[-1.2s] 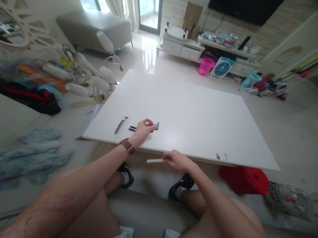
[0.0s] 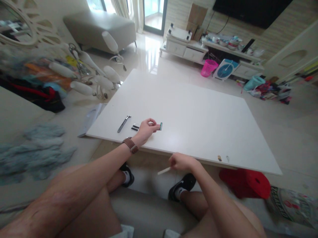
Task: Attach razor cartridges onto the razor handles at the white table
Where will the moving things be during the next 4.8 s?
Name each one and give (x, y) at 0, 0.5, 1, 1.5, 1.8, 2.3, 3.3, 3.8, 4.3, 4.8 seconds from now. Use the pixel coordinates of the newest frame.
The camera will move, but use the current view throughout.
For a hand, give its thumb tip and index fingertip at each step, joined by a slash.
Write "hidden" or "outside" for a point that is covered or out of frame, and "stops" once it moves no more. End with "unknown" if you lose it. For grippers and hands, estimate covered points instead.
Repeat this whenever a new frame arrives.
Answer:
white toothbrush: (166, 170) (182, 143) (196, 139) (190, 137) (175, 140) (180, 136) (182, 135) (165, 167) (186, 138) (184, 148)
green and black razor cartridge: (161, 126) (161, 126) (161, 126) (161, 126) (161, 126) (156, 120) (157, 121) stops
left hand: (162, 126)/(156, 124) (161, 126)/(156, 124) (161, 126)/(156, 124) (161, 126)/(156, 124) (162, 127)/(156, 124) (156, 120)/(150, 118) stops
right hand: (172, 163)/(173, 164) (186, 147)/(187, 150) (197, 141)/(199, 144) (193, 141)/(194, 144) (178, 144)/(178, 147) (183, 141)/(181, 139) (188, 138)/(187, 139) (174, 161)/(173, 163) (190, 142)/(190, 144) (188, 147)/(192, 151)

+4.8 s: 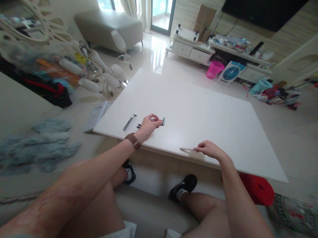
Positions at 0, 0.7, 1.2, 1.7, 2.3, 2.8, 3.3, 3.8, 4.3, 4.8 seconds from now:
white toothbrush: (189, 149) (173, 147) (167, 145) (170, 146) (170, 147) (173, 141) (172, 143) (175, 138) (167, 144) (170, 146)
green and black razor cartridge: (164, 122) (165, 125) (165, 124) (165, 124) (166, 125) (166, 124) (166, 125) (167, 126) (168, 130) (174, 139)
left hand: (165, 122)/(158, 120) (166, 125)/(160, 122) (166, 124)/(160, 121) (166, 124)/(160, 122) (167, 125)/(161, 122) (167, 125)/(160, 122) (167, 125)/(161, 123) (168, 126)/(161, 124) (169, 130)/(163, 127) (175, 139)/(170, 137)
right hand: (192, 149)/(196, 153) (178, 147)/(181, 153) (171, 145)/(175, 152) (173, 147)/(177, 154) (173, 147)/(177, 154) (177, 142)/(180, 148) (175, 143)/(177, 147) (179, 139)/(182, 148) (171, 145)/(174, 151) (172, 145)/(176, 152)

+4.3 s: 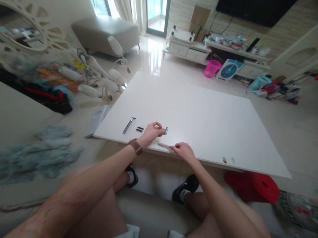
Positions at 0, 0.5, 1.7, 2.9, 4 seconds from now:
white toothbrush: (166, 145) (170, 147) (171, 142) (169, 140) (187, 143)
green and black razor cartridge: (166, 131) (174, 140) (171, 129) (158, 113) (161, 116)
left hand: (168, 131)/(162, 128) (175, 140)/(169, 138) (172, 130)/(166, 128) (158, 113)/(151, 112) (160, 116)/(154, 115)
right hand: (171, 146)/(174, 152) (172, 146)/(176, 153) (173, 142)/(178, 148) (175, 145)/(174, 146) (192, 143)/(194, 146)

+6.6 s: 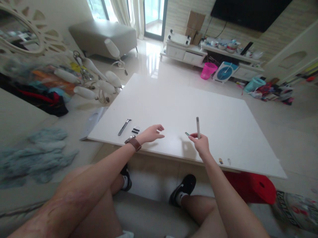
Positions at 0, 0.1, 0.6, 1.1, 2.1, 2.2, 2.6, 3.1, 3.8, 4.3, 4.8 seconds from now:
white toothbrush: (198, 128) (207, 130) (203, 132) (199, 133) (168, 130) (169, 132) stops
green and black razor cartridge: (187, 134) (195, 136) (196, 139) stops
green and black razor cartridge: (135, 132) (136, 132) (143, 131) (150, 129) (162, 134) (160, 134) (165, 139) (168, 142) (169, 140) (170, 143) (173, 142)
razor cartridge in clear plastic holder: (136, 130) hidden hidden hidden (163, 131) (161, 130) (166, 136) (167, 140) hidden hidden hidden
left hand: (164, 137)/(164, 132) (154, 133)/(153, 126) (142, 134)/(146, 128) (150, 133)/(153, 125) (163, 132)/(165, 127) (162, 130)/(164, 126) (168, 133)/(170, 134) (172, 138)/(172, 138) (168, 136)/(167, 134) (145, 130)/(143, 123) (140, 137)/(139, 126)
right hand: (188, 137)/(190, 137) (195, 137)/(197, 137) (202, 135)/(202, 137) (201, 137)/(201, 138) (168, 138)/(169, 138) (168, 136)/(170, 138) (171, 139)/(169, 137) (171, 143)/(169, 142) stops

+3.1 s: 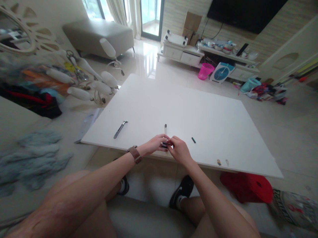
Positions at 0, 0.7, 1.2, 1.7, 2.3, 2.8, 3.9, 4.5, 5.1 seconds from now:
white toothbrush: (165, 132) (165, 132) (165, 132) (165, 132) (165, 132) (165, 137) (176, 131) (171, 133) (170, 134)
green and black razor cartridge: (165, 145) (166, 143) (167, 146) (170, 145) (167, 141) (162, 137) (162, 130) stops
razor cartridge in clear plastic holder: (164, 143) hidden hidden hidden (131, 136) stops
left hand: (169, 140)/(170, 141) (165, 138)/(164, 136) (142, 132)/(140, 125) (137, 139)/(136, 128) (167, 139)/(166, 142) (163, 141)/(164, 138) (164, 134)/(163, 131) stops
right hand: (169, 145)/(167, 145) (169, 144)/(168, 145) (169, 146)/(168, 147) (170, 146)/(167, 146) (169, 143)/(166, 144) (168, 146)/(166, 139) (179, 136)/(178, 139) stops

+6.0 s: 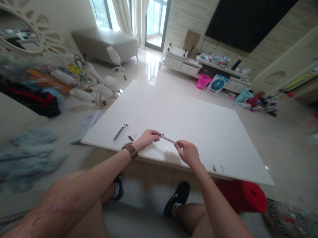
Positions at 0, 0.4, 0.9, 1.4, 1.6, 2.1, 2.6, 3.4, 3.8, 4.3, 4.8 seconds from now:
white toothbrush: (169, 140) (173, 137) (171, 138) (178, 132) (167, 139) (170, 136) (177, 132) (167, 139) (165, 137) (177, 133) (176, 130)
green and black razor cartridge: (162, 135) (161, 135) (161, 138) (160, 135) (162, 135) (161, 137) (161, 136) (162, 138) (165, 142) (166, 140) (162, 134)
left hand: (160, 138)/(162, 137) (160, 139)/(162, 137) (160, 139)/(162, 138) (159, 139)/(161, 137) (159, 139)/(162, 137) (160, 140)/(162, 138) (159, 140)/(160, 134) (161, 142)/(161, 134) (164, 147)/(164, 140) (168, 144)/(167, 142) (163, 137)/(161, 137)
right hand: (178, 143)/(178, 145) (179, 143)/(179, 146) (177, 142)/(176, 144) (180, 141)/(179, 143) (177, 142)/(175, 145) (176, 141)/(175, 144) (178, 140)/(177, 143) (175, 142)/(173, 146) (166, 145)/(165, 145) (168, 141)/(168, 143) (175, 136)/(171, 139)

